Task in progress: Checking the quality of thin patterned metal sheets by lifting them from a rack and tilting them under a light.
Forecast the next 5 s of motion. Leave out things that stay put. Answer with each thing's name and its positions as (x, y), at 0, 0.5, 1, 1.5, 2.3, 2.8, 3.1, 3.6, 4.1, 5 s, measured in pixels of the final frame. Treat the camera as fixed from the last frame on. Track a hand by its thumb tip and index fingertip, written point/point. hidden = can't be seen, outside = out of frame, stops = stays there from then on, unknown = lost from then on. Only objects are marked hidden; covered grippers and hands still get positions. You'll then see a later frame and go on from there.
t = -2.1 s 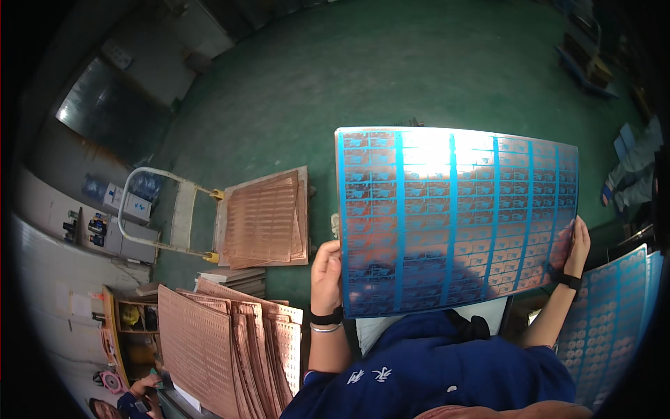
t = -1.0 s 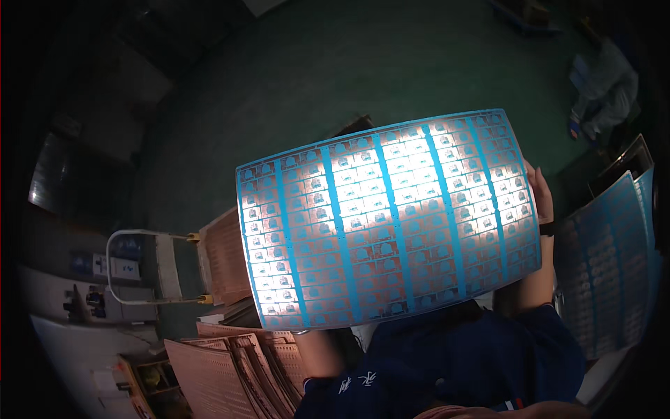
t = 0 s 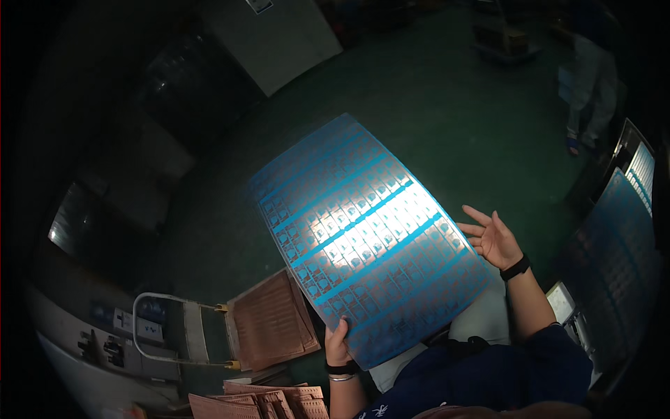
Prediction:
blue-patterned copper sheet: (368, 236) (412, 214) (409, 220) (416, 233) (405, 244) (398, 266) (415, 310) (422, 277) (428, 270) (417, 184)
left hand: (340, 321)/(338, 304) (320, 314)/(340, 297) (340, 319)/(345, 313) (308, 329)/(313, 316) (301, 334)/(306, 325) (290, 341)/(292, 332) (303, 336)/(298, 331) (308, 332)/(303, 321) (307, 332)/(303, 315) (382, 324)/(380, 317)
right hand: (492, 212)/(464, 211) (479, 220)/(470, 207) (514, 202)/(505, 191) (542, 198)/(531, 182) (519, 206)/(509, 191) (510, 220)/(501, 213) (522, 207)/(519, 201) (520, 201)/(503, 198) (526, 204)/(508, 199) (459, 229)/(455, 217)

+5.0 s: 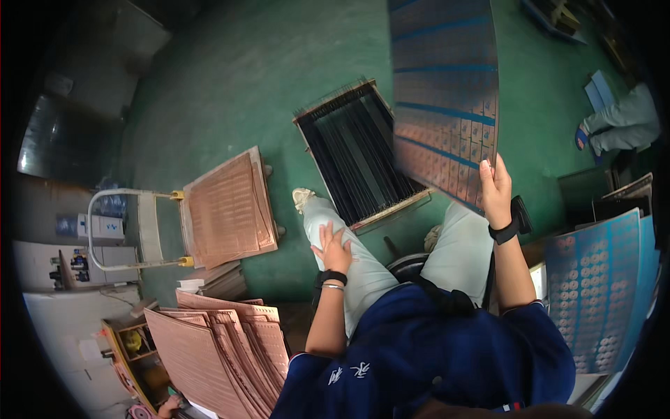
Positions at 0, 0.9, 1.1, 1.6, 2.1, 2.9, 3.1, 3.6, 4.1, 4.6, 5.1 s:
blue-patterned copper sheet: (445, 89) (397, 111) (396, 114) (384, 124) hidden hidden hidden hidden hidden hidden hidden
blue-patterned copper sheet: hidden hidden hidden hidden hidden (427, 132) (432, 139) (410, 153) (415, 151) (469, 92) (462, 127)
left hand: (352, 239)/(350, 229) (328, 228)/(327, 225) (328, 227)/(327, 224) (328, 228)/(327, 226) (329, 228)/(328, 226) (334, 222)/(333, 219) (341, 213)/(345, 210) (342, 221)/(349, 204) (320, 235)/(328, 214) (341, 232)/(356, 204) (310, 223)/(316, 208)
right hand: (481, 163)/(477, 147) (432, 148)/(430, 136) (433, 151)/(430, 139) (415, 152)/(410, 135) (412, 186)/(409, 174) (520, 158)/(508, 155) (535, 179)/(521, 173) (527, 197)/(509, 186) (522, 185)/(501, 176) (523, 180)/(515, 155) (593, 187)/(592, 163)

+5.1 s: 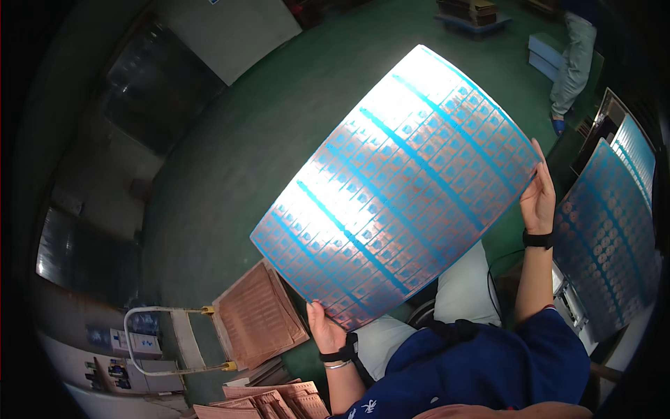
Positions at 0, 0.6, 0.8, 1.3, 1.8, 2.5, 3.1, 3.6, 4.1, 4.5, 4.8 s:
blue-patterned copper sheet: (396, 191) (378, 205) (374, 206) (376, 209) (388, 222) (369, 242) (376, 281) (340, 256) (339, 240) (355, 253) (359, 255)
left hand: (314, 304)/(317, 291) (284, 319)/(288, 313) (284, 320)/(287, 316) (279, 325)/(281, 315) (278, 324)/(286, 309) (266, 336)/(266, 326) (260, 313)/(263, 295) (310, 317)/(315, 300) (319, 312)/(321, 297) (308, 323)/(314, 310) (308, 326)/(316, 313)
right hand: (541, 162)/(532, 142) (514, 183)/(507, 156) (512, 187)/(503, 160) (512, 187)/(502, 164) (514, 179)/(498, 162) (499, 192)/(490, 181) (491, 184)/(477, 173) (451, 214)/(439, 209) (472, 197)/(449, 191) (448, 226)/(434, 220) (445, 231)/(430, 224)

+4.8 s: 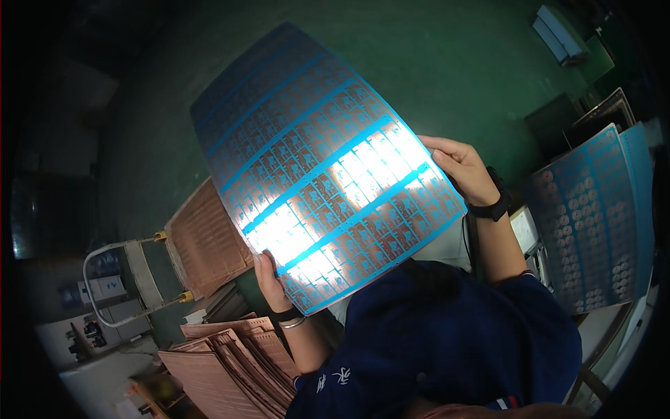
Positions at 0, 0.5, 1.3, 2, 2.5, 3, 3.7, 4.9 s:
blue-patterned copper sheet: (322, 168) (323, 166) (355, 112) (362, 133) (360, 144) (361, 156) (393, 223) (333, 102)
left hand: (258, 256)/(267, 238) (259, 257)/(263, 237) (290, 242)/(289, 230) (244, 259)/(253, 257) (231, 264)/(243, 262) (224, 270)/(237, 269) (237, 267)/(229, 260) (320, 211)/(325, 198)
right hand: (435, 152)/(415, 141) (438, 140)/(413, 136) (470, 130)/(452, 113) (527, 115)/(506, 95) (526, 121)/(505, 105) (506, 136)/(492, 130) (509, 115)/(506, 101) (405, 162)/(395, 149)

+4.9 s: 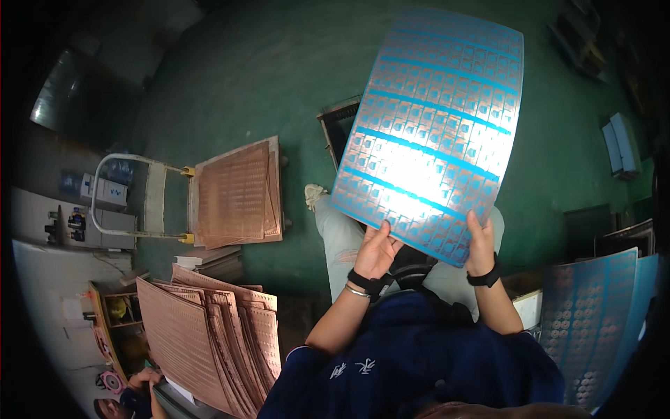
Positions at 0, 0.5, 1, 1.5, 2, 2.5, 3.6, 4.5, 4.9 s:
blue-patterned copper sheet: (434, 134) (465, 81) (440, 84) (425, 111) (421, 123) (412, 132) hidden hidden hidden
blue-patterned copper sheet: hidden hidden hidden hidden hidden hidden (402, 138) (408, 155) (402, 145)
left hand: (379, 223)/(386, 213) (354, 238)/(353, 228) (338, 225)/(337, 223) (331, 223)/(329, 224) unknown
right hand: (474, 214)/(468, 199) (492, 173)/(490, 162) (473, 164)/(476, 149) (460, 164)/(461, 150) (452, 174)/(453, 160) (436, 164)/(436, 152) (427, 180)/(429, 182) (517, 202)/(504, 197) (515, 192)/(500, 190)

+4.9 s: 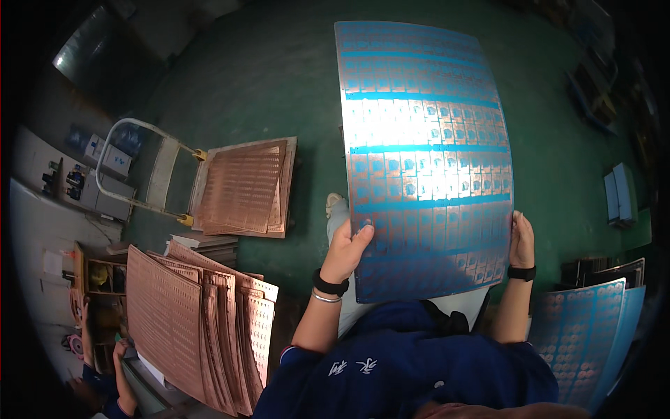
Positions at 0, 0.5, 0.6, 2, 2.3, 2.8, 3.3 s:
blue-patterned copper sheet: (427, 157) (454, 157) (453, 138) (436, 163) (440, 164) (441, 170) (436, 171)
left hand: (370, 226)/(376, 219) (317, 214)/(348, 196) (333, 224)/(355, 206) (286, 226)/(294, 210) (280, 226)/(292, 211) (275, 226)/(287, 212) (271, 226)/(283, 211)
right hand: (518, 214)/(505, 211) (524, 197)/(521, 182) (514, 194)/(512, 178) (570, 214)/(559, 190) (569, 213)/(554, 188) (566, 212)/(550, 187) (563, 211)/(547, 188)

